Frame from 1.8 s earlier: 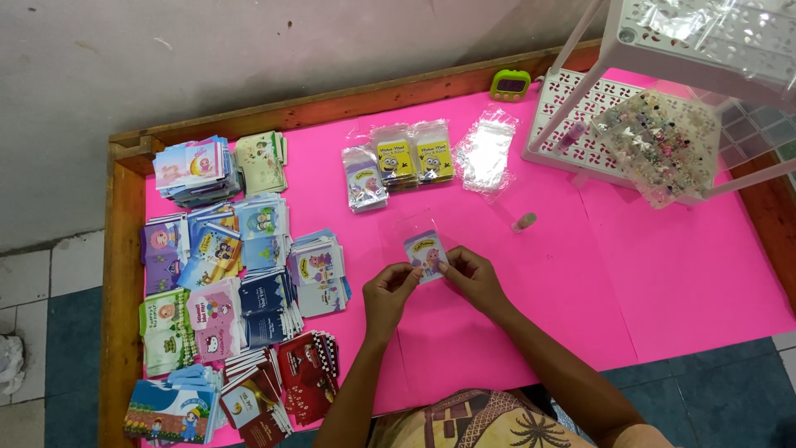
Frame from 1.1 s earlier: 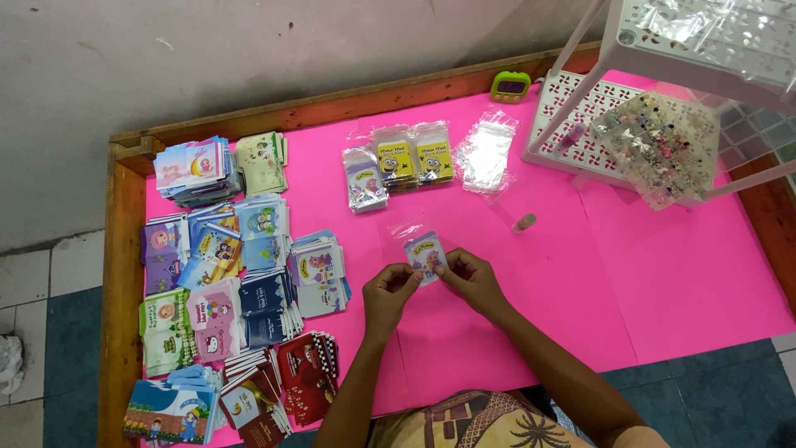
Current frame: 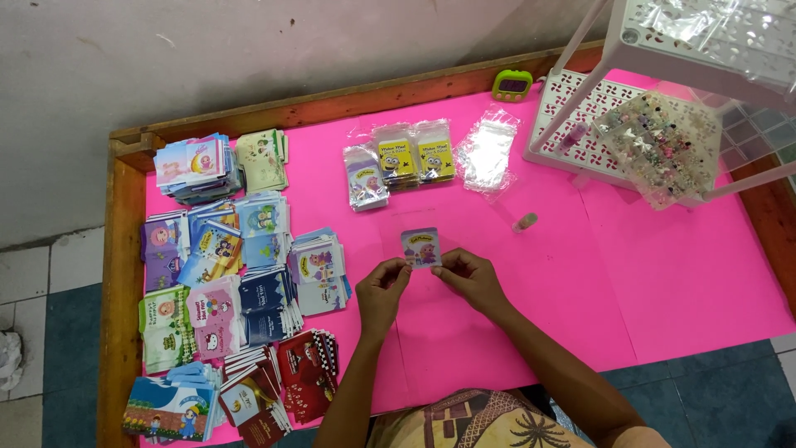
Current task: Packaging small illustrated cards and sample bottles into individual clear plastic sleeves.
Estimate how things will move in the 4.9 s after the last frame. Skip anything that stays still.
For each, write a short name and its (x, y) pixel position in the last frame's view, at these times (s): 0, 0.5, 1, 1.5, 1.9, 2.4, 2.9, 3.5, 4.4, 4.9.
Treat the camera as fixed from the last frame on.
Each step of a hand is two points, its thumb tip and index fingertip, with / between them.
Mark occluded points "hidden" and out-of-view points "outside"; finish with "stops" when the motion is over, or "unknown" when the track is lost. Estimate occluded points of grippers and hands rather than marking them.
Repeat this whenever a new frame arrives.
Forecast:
purple illustrated booklet in clear sleeve: (420, 246) (421, 245) (425, 263) (427, 273) (427, 282) (430, 277) (422, 256) (423, 252) (367, 172) (364, 175)
left hand: (408, 270)/(406, 265) (405, 266)/(399, 257) (415, 268)/(414, 266) (411, 269)/(409, 265) (413, 269)/(412, 264) (415, 269)/(410, 262) (411, 267)/(407, 264) (415, 265)/(411, 260) (366, 187)/(346, 181) (381, 195)/(346, 171)
right hand: (435, 273)/(437, 268) (440, 267)/(439, 265) (436, 266)/(436, 267) (439, 266)/(435, 268) (434, 272)/(433, 276) (441, 262)/(438, 262) (434, 268)/(437, 260) (428, 274)/(433, 253) (444, 254)/(448, 240) (445, 255)/(447, 240)

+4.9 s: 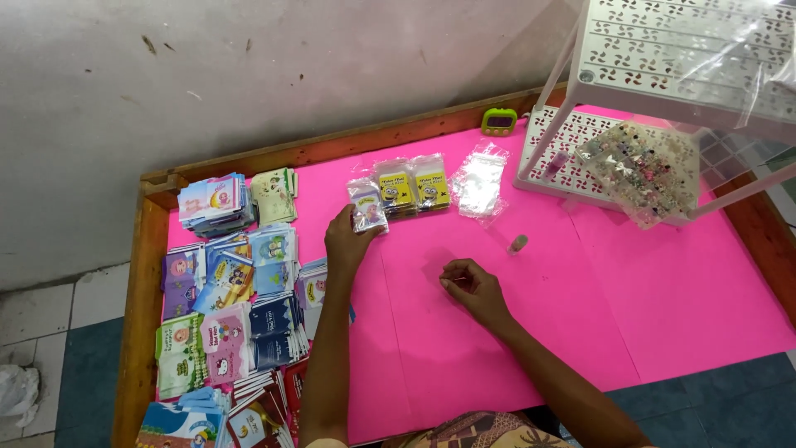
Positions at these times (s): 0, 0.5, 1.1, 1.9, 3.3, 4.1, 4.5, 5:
illustrated folding card with white inner pages: (315, 294) (315, 294) (315, 294) (330, 291) (439, 285) (426, 266) (416, 271) (417, 283)
small glue stick: (517, 244) (517, 244) (517, 244) (517, 244) (517, 244) (509, 251) (460, 259) (446, 271)
left hand: (384, 229)/(352, 207) (383, 233)/(352, 206) (341, 281)/(334, 286) (348, 282)/(347, 289) (423, 279)/(415, 299) (408, 286)/(383, 249) (407, 278)/(401, 256) (419, 286)/(417, 274)
right hand: (444, 284)/(446, 270) (444, 284)/(446, 271) (442, 284)/(443, 274) (443, 284)/(442, 278) (445, 284)/(443, 281) (500, 254)/(514, 244) (455, 266)/(459, 252) (442, 276)/(443, 264)

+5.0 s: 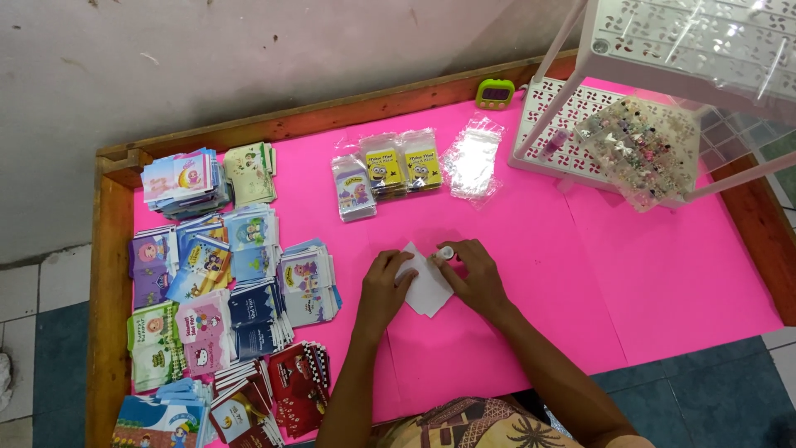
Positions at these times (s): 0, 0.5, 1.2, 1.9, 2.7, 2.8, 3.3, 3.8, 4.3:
illustrated folding card with white inner pages: (423, 281) (420, 279) (412, 265) (419, 269) (422, 277) (415, 271) (416, 269) (422, 272) (424, 275)
small glue stick: (443, 255) (445, 261) (427, 290) (447, 264) (450, 265) (445, 270) (449, 263) (444, 259) (445, 258)
right hand: (438, 259)/(439, 246) (440, 267)/(444, 259) (423, 296)/(423, 287) (443, 268)/(446, 260) (444, 268)/(449, 262) (441, 274)/(443, 267) (445, 268)/(448, 260) (442, 263)/(442, 252) (443, 260)/(443, 251)

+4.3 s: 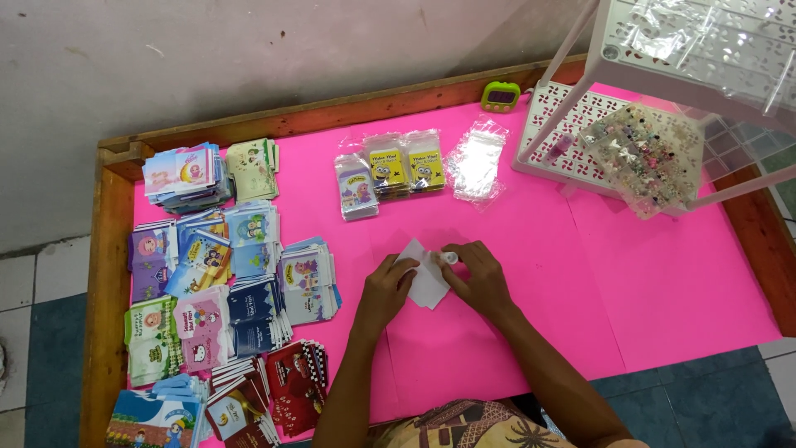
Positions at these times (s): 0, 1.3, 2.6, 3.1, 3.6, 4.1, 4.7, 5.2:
illustrated folding card with white inner pages: (424, 275) (425, 277) (416, 267) (419, 268) (419, 262) (418, 261) (416, 260) (409, 258)
small glue stick: (446, 258) (452, 259) (456, 262) (459, 250) (494, 213) (516, 216) stops
left hand: (411, 271)/(417, 264) (415, 274)/(418, 267) (403, 266)/(405, 257) (407, 270)/(410, 261) (449, 293)/(439, 278) (444, 291)/(440, 260) (423, 294)/(431, 261) (422, 293)/(428, 258)
right hand: (444, 260)/(444, 251) (447, 262)/(447, 251) (451, 262)/(453, 257) (456, 250)/(459, 244) (484, 227)/(499, 220) (505, 225)/(523, 214) (470, 259)/(474, 248) (431, 293)/(439, 283)

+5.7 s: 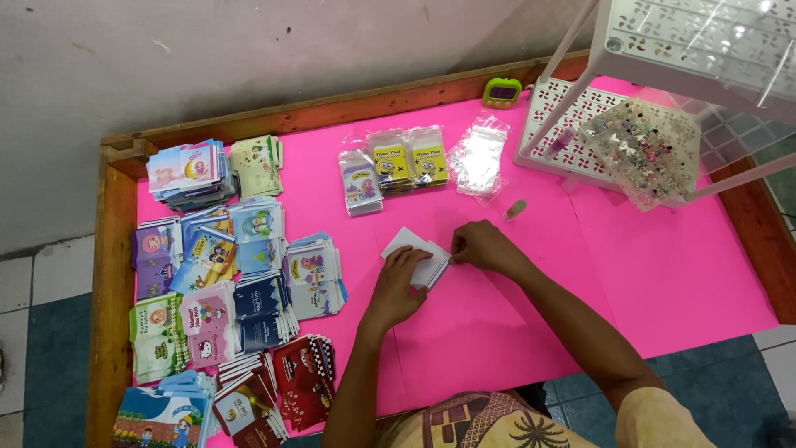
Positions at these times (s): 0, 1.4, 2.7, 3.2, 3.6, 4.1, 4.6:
left hand: (423, 288)/(431, 255) (428, 285)/(429, 253) (449, 274)/(431, 252) stops
right hand: (456, 265)/(458, 257) (457, 248)/(458, 239) (432, 242)/(437, 236) (447, 238)/(449, 233) (433, 240)/(436, 237) (449, 240)/(454, 233) (436, 243)/(440, 238)

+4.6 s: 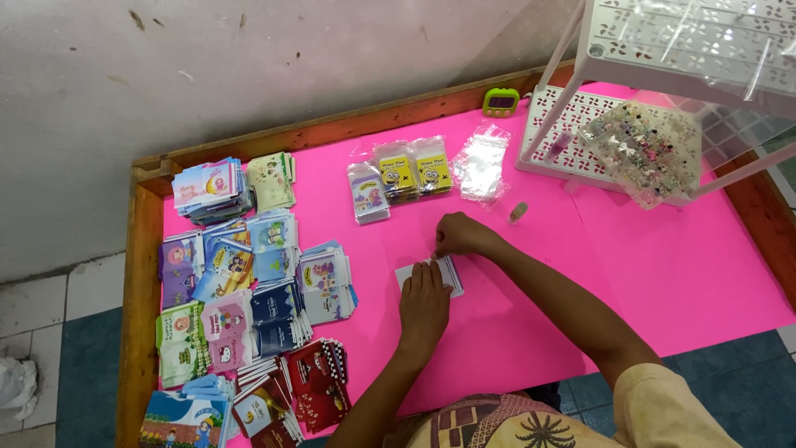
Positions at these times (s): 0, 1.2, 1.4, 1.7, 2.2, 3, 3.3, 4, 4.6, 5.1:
illustrated folding card with white inner pages: (429, 275) (428, 274) (429, 274) (429, 275) (428, 276) (432, 281) (432, 281) (432, 281) (438, 234) (428, 248)
left hand: (452, 286)/(433, 264) (450, 287)/(434, 263) (451, 287)/(435, 263) (450, 287)/(434, 264) (450, 288)/(434, 266) (447, 292)/(437, 270) (448, 292)/(438, 270) (447, 293)/(438, 270) (441, 276)/(423, 269) (427, 269)/(430, 280)
right hand: (439, 256)/(443, 251) (454, 252)/(455, 250) (455, 255)/(456, 252) (456, 253)/(457, 251) (452, 262)/(453, 252) (455, 270)/(459, 260) (452, 269)/(458, 263) (450, 266)/(456, 261) (442, 269)/(436, 258) (431, 266)/(438, 269)

